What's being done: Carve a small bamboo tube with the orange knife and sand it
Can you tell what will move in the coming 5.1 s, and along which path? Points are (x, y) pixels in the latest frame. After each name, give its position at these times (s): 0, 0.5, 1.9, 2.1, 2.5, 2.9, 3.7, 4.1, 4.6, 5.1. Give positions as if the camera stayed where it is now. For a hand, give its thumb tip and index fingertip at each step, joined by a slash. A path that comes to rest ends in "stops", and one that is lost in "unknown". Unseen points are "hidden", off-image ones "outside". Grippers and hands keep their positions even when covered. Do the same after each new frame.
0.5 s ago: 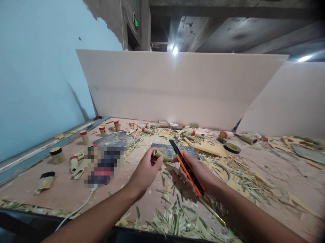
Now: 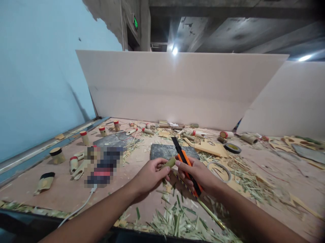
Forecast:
small green bamboo tube: (169, 164) (165, 166) hidden hidden (155, 178) (152, 185) (151, 184) (154, 183) (152, 195) (154, 184)
orange utility knife: (186, 166) (187, 166) (179, 156) (183, 160) (182, 183) (177, 186) (176, 190) (170, 199) (174, 195) (186, 187)
right hand: (175, 161)/(181, 171) (180, 154)/(176, 167) (177, 161)/(179, 150) (182, 161)/(183, 152) (181, 188)/(180, 170) (178, 194)/(175, 175) (177, 196)/(173, 177) (170, 205)/(165, 185) (173, 202)/(170, 180) (185, 194)/(184, 175)

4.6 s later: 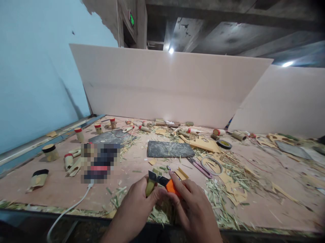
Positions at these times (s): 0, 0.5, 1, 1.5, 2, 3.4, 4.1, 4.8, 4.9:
small green bamboo tube: (150, 187) (153, 177) (148, 178) (150, 185) (152, 178) stops
orange utility knife: (172, 187) (182, 179) (178, 183) (172, 189) (180, 179) (183, 178) (172, 188) (168, 195) (167, 195)
left hand: (165, 184)/(160, 188) (159, 177)/(160, 187) (162, 182)/(159, 184) (163, 180)/(160, 184) (162, 179)/(161, 186) (161, 177)/(159, 187) (165, 183)/(164, 186) (169, 195)/(163, 193) (171, 197)/(164, 190)
right hand: (170, 193)/(167, 173) (181, 185)/(181, 168) (177, 191)/(174, 173) (171, 196)/(169, 176) (178, 186)/(179, 167) (182, 182)/(183, 165) (173, 193)/(169, 174) (168, 202)/(162, 181) (167, 202)/(161, 181)

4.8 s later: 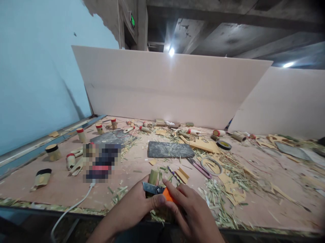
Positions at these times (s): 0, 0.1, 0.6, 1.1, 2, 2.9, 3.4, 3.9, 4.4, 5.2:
small green bamboo tube: (153, 180) (152, 180) (152, 183) (151, 183) (152, 180) (152, 179) (163, 184) (158, 182) (153, 181) (153, 177)
orange utility knife: (168, 195) (167, 195) (180, 179) (175, 185) (168, 194) (179, 182) (179, 184) (179, 184) (175, 185) (170, 194)
left hand: (169, 194)/(163, 193) (171, 197)/(164, 190) (169, 189)/(161, 194) (166, 186)/(159, 191) (169, 190)/(166, 184) (160, 179)/(160, 178) (163, 181)/(164, 180) (160, 181)/(162, 177) (158, 181)/(159, 181) (165, 191)/(162, 184)
right hand: (168, 201)/(162, 181) (167, 201)/(162, 182) (180, 183)/(182, 165) (176, 189)/(173, 171) (167, 200)/(163, 182) (177, 188)/(179, 170) (177, 189)/(177, 171) (177, 188)/(177, 170) (175, 191)/(173, 173) (169, 200)/(164, 181)

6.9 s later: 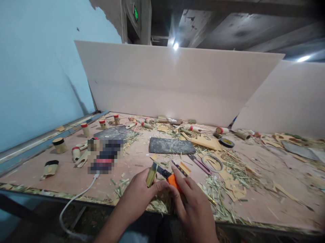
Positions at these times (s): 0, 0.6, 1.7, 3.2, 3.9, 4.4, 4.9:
small green bamboo tube: (151, 175) (151, 178) (148, 164) (144, 168) (145, 166) (145, 169) (144, 169)
orange utility knife: (173, 181) (172, 184) (179, 165) (164, 172) (175, 151) (165, 170) (175, 151)
left hand: (168, 180)/(159, 184) (167, 179)/(161, 186) (150, 163)/(151, 158) (158, 167)/(152, 175) (155, 165)/(151, 178) (156, 169)/(155, 176) (153, 163)/(150, 176)
right hand: (172, 185)/(173, 167) (172, 189)/(170, 170) (163, 164)/(167, 164) (162, 177)/(155, 160) (171, 152)/(170, 144) (162, 177)/(156, 160) (169, 156)/(168, 143)

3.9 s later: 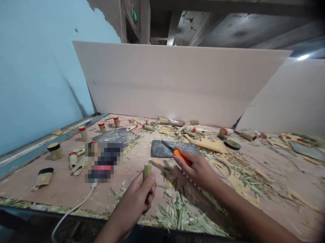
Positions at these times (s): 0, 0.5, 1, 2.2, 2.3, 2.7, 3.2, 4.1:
small green bamboo tube: (147, 173) (148, 177) (147, 177) (149, 182) (149, 181) (153, 173) (157, 177) (147, 173)
orange utility knife: (180, 156) (170, 178) (179, 156) (177, 159) (176, 158) (175, 167) (176, 162) (168, 185)
left hand: (158, 173)/(155, 186) (161, 177)/(159, 185) (156, 171)/(154, 185) (151, 170)/(154, 182) (148, 169)/(152, 175) (152, 170)/(151, 167) (160, 178)/(162, 183) (162, 177)/(156, 175)
right hand: (176, 157)/(173, 148) (167, 186)/(160, 166) (173, 162)/(172, 147) (173, 161)/(171, 150) (172, 160)/(170, 156) (164, 173)/(166, 174) (167, 165)/(170, 171) (163, 196)/(159, 171)

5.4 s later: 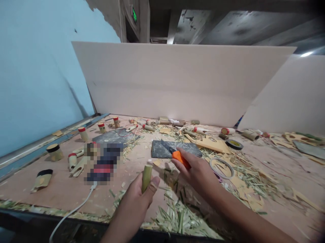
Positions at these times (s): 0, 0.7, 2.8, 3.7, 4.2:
orange utility knife: (179, 157) (168, 186) (172, 169) (181, 151) (171, 171)
right hand: (173, 163)/(173, 151) (163, 192)/(160, 171) (168, 174)/(167, 161) (178, 152)/(178, 162) (165, 173)/(167, 178)

